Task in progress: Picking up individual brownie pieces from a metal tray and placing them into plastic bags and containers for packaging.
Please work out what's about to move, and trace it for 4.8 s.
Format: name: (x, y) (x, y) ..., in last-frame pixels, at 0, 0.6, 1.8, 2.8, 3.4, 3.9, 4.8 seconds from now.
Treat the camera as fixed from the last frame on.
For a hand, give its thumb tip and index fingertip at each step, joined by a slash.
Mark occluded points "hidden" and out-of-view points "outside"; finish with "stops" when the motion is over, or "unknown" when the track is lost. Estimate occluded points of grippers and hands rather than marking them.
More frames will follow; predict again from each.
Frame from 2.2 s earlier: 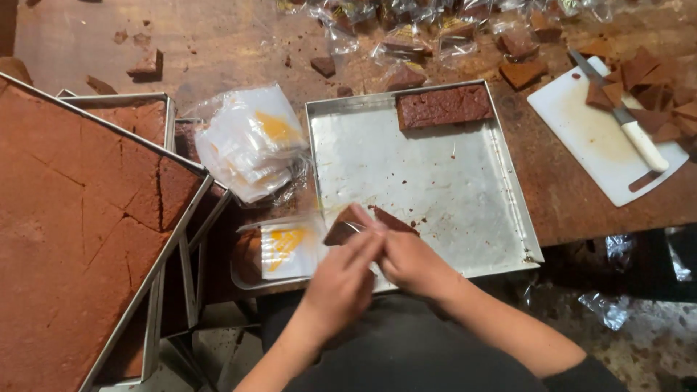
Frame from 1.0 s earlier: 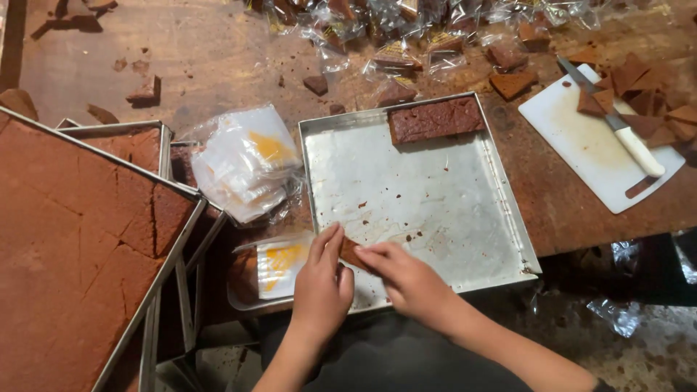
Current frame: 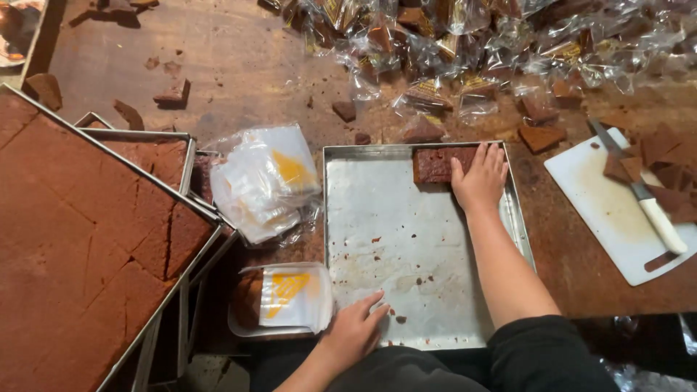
triangular brownie piece: (468, 197) (435, 227) (362, 309) (399, 332) hidden hidden hidden
triangular brownie piece: (491, 176) (491, 176) (491, 176) (491, 176) (440, 271) (348, 284) hidden
triangular brownie piece: (425, 171) (367, 246) (370, 251) (370, 251) (370, 251) (370, 251) (373, 232)
triangular brownie piece: (436, 159) (376, 231) stops
triangular brownie piece: (428, 205) (395, 236) (400, 246) stops
triangular brownie piece: (436, 194) (403, 221) (415, 238) stops
small clear plastic bag: hidden hidden (351, 302) (396, 338) hidden hidden hidden
small clear plastic bag: hidden hidden hidden hidden (299, 291) (346, 284) hidden
left hand: (375, 327)/(385, 306) (381, 328)/(386, 317) (345, 327)/(355, 284) (390, 361)/(404, 319) (317, 306)/(318, 306) (370, 315)/(386, 281) (304, 310)/(309, 303)
right hand: (455, 160)/(485, 144) (385, 247)/(411, 216) (391, 334)/(362, 309) (404, 333)/(379, 284) (438, 285)/(464, 233) (380, 320)/(371, 308) (389, 236)/(382, 223)

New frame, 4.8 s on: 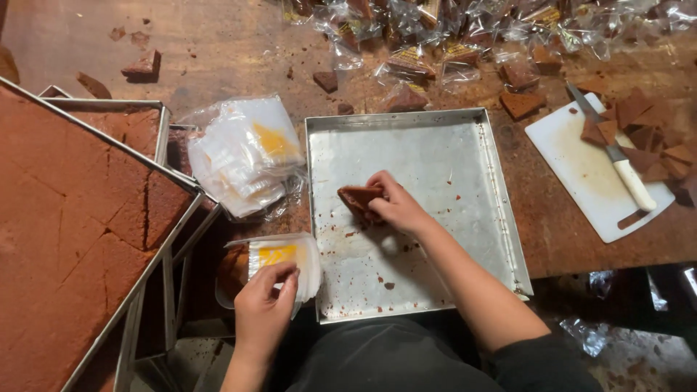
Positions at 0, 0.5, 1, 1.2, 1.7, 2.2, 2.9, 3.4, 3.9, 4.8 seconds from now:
triangular brownie piece: (358, 200) (313, 242) hidden hidden hidden hidden hidden hidden hidden hidden
triangular brownie piece: (363, 204) (363, 204) (351, 195) (358, 210) (309, 248) (400, 183) hidden hidden hidden hidden
triangular brownie piece: (386, 213) (386, 213) (386, 213) (386, 213) (386, 213) (386, 213) (380, 222) (351, 276) hidden hidden
triangular brownie piece: (400, 201) (400, 201) (400, 201) (400, 201) (400, 201) (400, 201) (400, 201) (400, 201) (400, 201) (386, 291)
small clear plastic bag: (279, 259) (313, 238) hidden hidden hidden hidden hidden hidden hidden hidden
small clear plastic bag: hidden hidden (282, 256) (281, 254) (301, 241) (401, 180) hidden hidden hidden hidden
small clear plastic bag: hidden hidden hidden hidden hidden (279, 258) (281, 255) (344, 271) hidden hidden
small clear plastic bag: hidden hidden hidden hidden hidden hidden hidden (282, 263) (284, 260) (386, 289)
left hand: (292, 278)/(297, 271) (349, 287)/(363, 253) (305, 274)/(303, 278) (289, 279)/(294, 274) (302, 269)/(303, 225) (313, 276)/(299, 259) (311, 278)/(314, 271) (340, 283)/(348, 246) (308, 282)/(298, 282) (372, 310)/(388, 282)
right hand: (375, 203)/(368, 191) (337, 263)/(318, 226) (337, 208)/(354, 171) (357, 222)/(363, 208) (350, 271)/(316, 253) (428, 180)/(414, 155) (381, 235)/(387, 218) (356, 289)/(340, 268) (431, 254)/(423, 199) (382, 291)/(384, 290)

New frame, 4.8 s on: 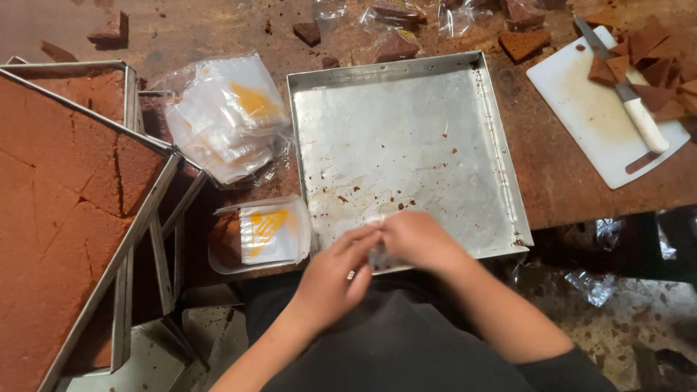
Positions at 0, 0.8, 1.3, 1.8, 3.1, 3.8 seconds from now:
shallow silver metal tray: (403, 163) (450, 137) (579, 37) (500, 144) outside outside
left hand: (365, 267)/(380, 238) (351, 268)/(346, 282) (360, 235)/(347, 205) (393, 240)/(409, 225) (396, 226)/(390, 206) (404, 243)/(404, 213)
right hand: (377, 249)/(379, 248) (580, 142)/(582, 145) outside (638, 170)/outside outside outside

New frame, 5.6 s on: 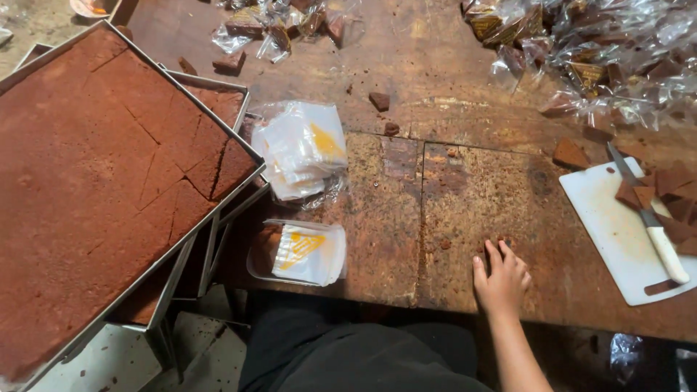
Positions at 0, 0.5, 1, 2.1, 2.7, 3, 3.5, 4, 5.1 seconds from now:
metal tray of scored brownies: (98, 191) (105, 179) (114, 167) (472, 238) (460, 246) (468, 245) (474, 245) (475, 222) (454, 241)
right hand: (477, 259)/(488, 243) (476, 258)/(487, 243) (474, 259)/(485, 244) (527, 339)/(531, 340) (475, 357)/(475, 354) (486, 361)/(493, 363) (481, 355)/(483, 353) (448, 330)/(441, 338) (365, 335)/(385, 336)

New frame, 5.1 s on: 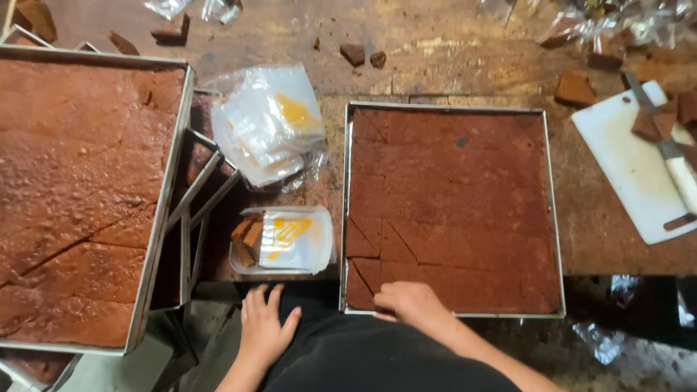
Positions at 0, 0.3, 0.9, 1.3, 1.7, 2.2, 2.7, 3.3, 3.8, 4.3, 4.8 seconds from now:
triangular brownie piece: (358, 292) (358, 292) (355, 283) (359, 259) (366, 246) hidden hidden hidden hidden hidden hidden
triangular brownie piece: (369, 273) (369, 273) hidden hidden hidden (360, 273) (351, 258) hidden hidden hidden hidden
triangular brownie piece: (406, 234) (406, 234) (406, 234) (406, 234) (406, 234) (406, 234) (406, 234) (406, 234) (406, 232) (361, 248) hidden
small clear plastic bag: (292, 238) (292, 238) (293, 235) (319, 246) (367, 255) hidden hidden hidden hidden hidden hidden
small clear plastic bag: hidden hidden hidden hidden (288, 241) (290, 235) (344, 250) hidden hidden hidden hidden
small clear plastic bag: hidden hidden hidden hidden hidden hidden hidden (297, 232) (295, 231) (344, 241) hidden
left hand: (297, 312)/(281, 288) (316, 292)/(307, 306) (306, 254)/(309, 247) (318, 263)/(333, 234) (356, 291)/(376, 273) (313, 256)/(316, 250) (335, 268)/(353, 228) (321, 253)/(318, 249) (314, 255)/(324, 247) (342, 260)/(357, 225) (320, 262)/(318, 252)
right hand: (367, 319)/(387, 316) (360, 312)/(351, 302) (350, 303)/(345, 268) (364, 272)/(359, 242) (401, 266)/(379, 234) (372, 294)/(371, 276) (365, 270)/(346, 249) (423, 237)/(421, 220) (404, 240)/(413, 227) (390, 277)/(365, 254) (418, 230)/(412, 201)

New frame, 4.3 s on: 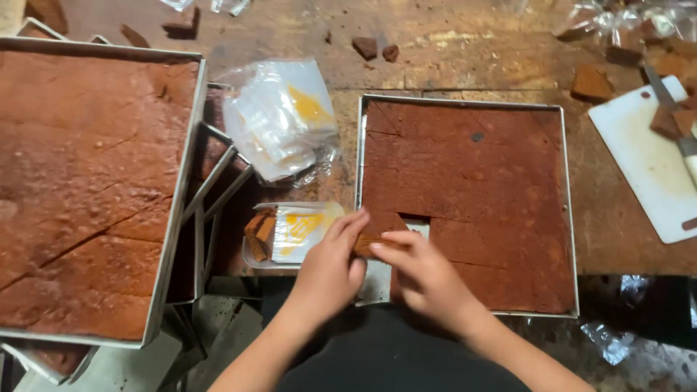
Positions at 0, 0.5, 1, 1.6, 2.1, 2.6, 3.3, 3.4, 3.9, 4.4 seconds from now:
triangular brownie piece: (404, 241) (404, 241) (367, 225) (362, 223) hidden hidden hidden hidden hidden hidden
triangular brownie piece: (415, 271) (415, 271) (415, 271) (415, 271) (415, 271) (361, 242) hidden hidden hidden hidden
triangular brownie piece: (399, 290) (399, 290) (399, 290) (399, 290) (399, 290) (396, 286) (392, 280) (397, 259) (367, 252) hidden
small clear plastic bag: hidden (305, 227) (336, 233) (362, 224) hidden hidden hidden hidden hidden hidden
small clear plastic bag: hidden hidden hidden (300, 232) (306, 228) (350, 241) hidden hidden hidden hidden
small clear plastic bag: hidden hidden hidden hidden hidden (300, 233) (305, 231) (306, 229) (355, 246) hidden
left hand: (353, 253)/(369, 218) (329, 255)/(328, 245) (325, 234)/(343, 218) (371, 258)/(393, 232) (324, 245)/(316, 244) (345, 257)/(359, 220) (329, 255)/(333, 251) (327, 255)/(335, 243) (351, 260)/(365, 219) (331, 261)/(332, 250)
right hand: (401, 270)/(376, 247) (430, 224)/(424, 194) (401, 246)/(387, 222) (380, 262)/(366, 229) (415, 263)/(423, 231) (376, 276)/(360, 251) (388, 299)/(384, 249) (394, 279)/(389, 240) (388, 278)/(359, 249) (390, 227)/(401, 216)

